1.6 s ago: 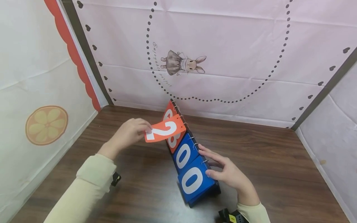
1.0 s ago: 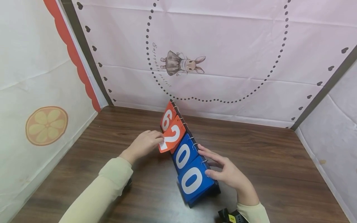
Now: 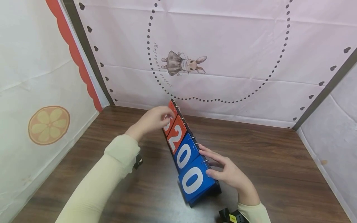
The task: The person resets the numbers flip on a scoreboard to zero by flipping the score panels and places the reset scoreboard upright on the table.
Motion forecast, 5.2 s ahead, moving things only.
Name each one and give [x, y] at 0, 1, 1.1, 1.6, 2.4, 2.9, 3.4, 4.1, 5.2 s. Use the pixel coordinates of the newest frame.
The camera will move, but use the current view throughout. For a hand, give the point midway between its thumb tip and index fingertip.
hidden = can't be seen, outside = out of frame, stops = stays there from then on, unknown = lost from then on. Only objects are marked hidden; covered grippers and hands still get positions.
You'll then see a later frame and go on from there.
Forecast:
red number 1 card: hidden hidden hidden [199, 122] [198, 105] [184, 105] [168, 127] [168, 134] [176, 135]
left hand: [166, 120] [190, 124] [190, 123] [188, 115] [182, 104] [171, 95] [162, 115] [163, 126] [178, 113]

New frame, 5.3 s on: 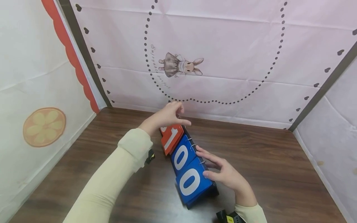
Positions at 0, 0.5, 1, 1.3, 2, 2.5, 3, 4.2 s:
red number 0 card: hidden hidden hidden hidden [194, 133] [199, 117] [193, 105] [164, 114]
left hand: [177, 118] [171, 127] [174, 116] [186, 121] [189, 125] [191, 113] [183, 102] [157, 104]

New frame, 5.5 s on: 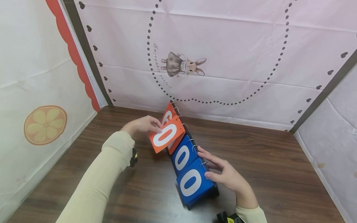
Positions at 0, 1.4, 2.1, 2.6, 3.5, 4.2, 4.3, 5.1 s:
red number 5 card: hidden hidden hidden [188, 111] hidden [162, 94] [160, 97] [158, 115]
left hand: [155, 130] [162, 123] [172, 110] [174, 106] unknown

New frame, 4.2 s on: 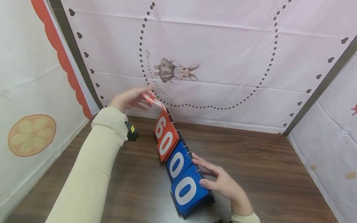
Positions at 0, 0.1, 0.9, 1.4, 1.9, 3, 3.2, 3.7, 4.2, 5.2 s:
red number 5 card: [155, 101] [152, 104] [151, 122] [157, 127] [162, 125] stops
red number 4 card: hidden hidden hidden hidden hidden hidden [179, 124] [184, 103] [176, 101] [155, 96]
left hand: [148, 92] [146, 97] [140, 120] [148, 125] [149, 126] [167, 116] [168, 115] [172, 101] unknown

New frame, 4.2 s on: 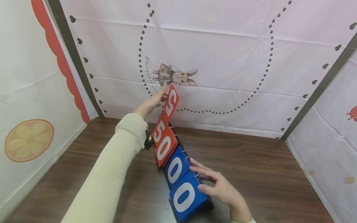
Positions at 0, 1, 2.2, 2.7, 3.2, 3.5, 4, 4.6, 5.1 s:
red number 4 card: [174, 105] [154, 101] [152, 132] [159, 132] stops
red number 3 card: hidden hidden hidden hidden hidden hidden hidden [183, 107] [175, 100]

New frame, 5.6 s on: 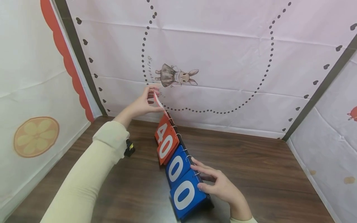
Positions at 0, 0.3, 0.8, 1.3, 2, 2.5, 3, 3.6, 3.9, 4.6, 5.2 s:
red number 3 card: [160, 102] [153, 112] [150, 122] [156, 129] [162, 129] stops
red number 2 card: hidden hidden hidden hidden hidden hidden hidden hidden hidden [184, 111] [178, 100]
left hand: [155, 99] [141, 106] [133, 116] [142, 128] [158, 120] [158, 121] [157, 120] [170, 116] [171, 119] [173, 106] [170, 104]

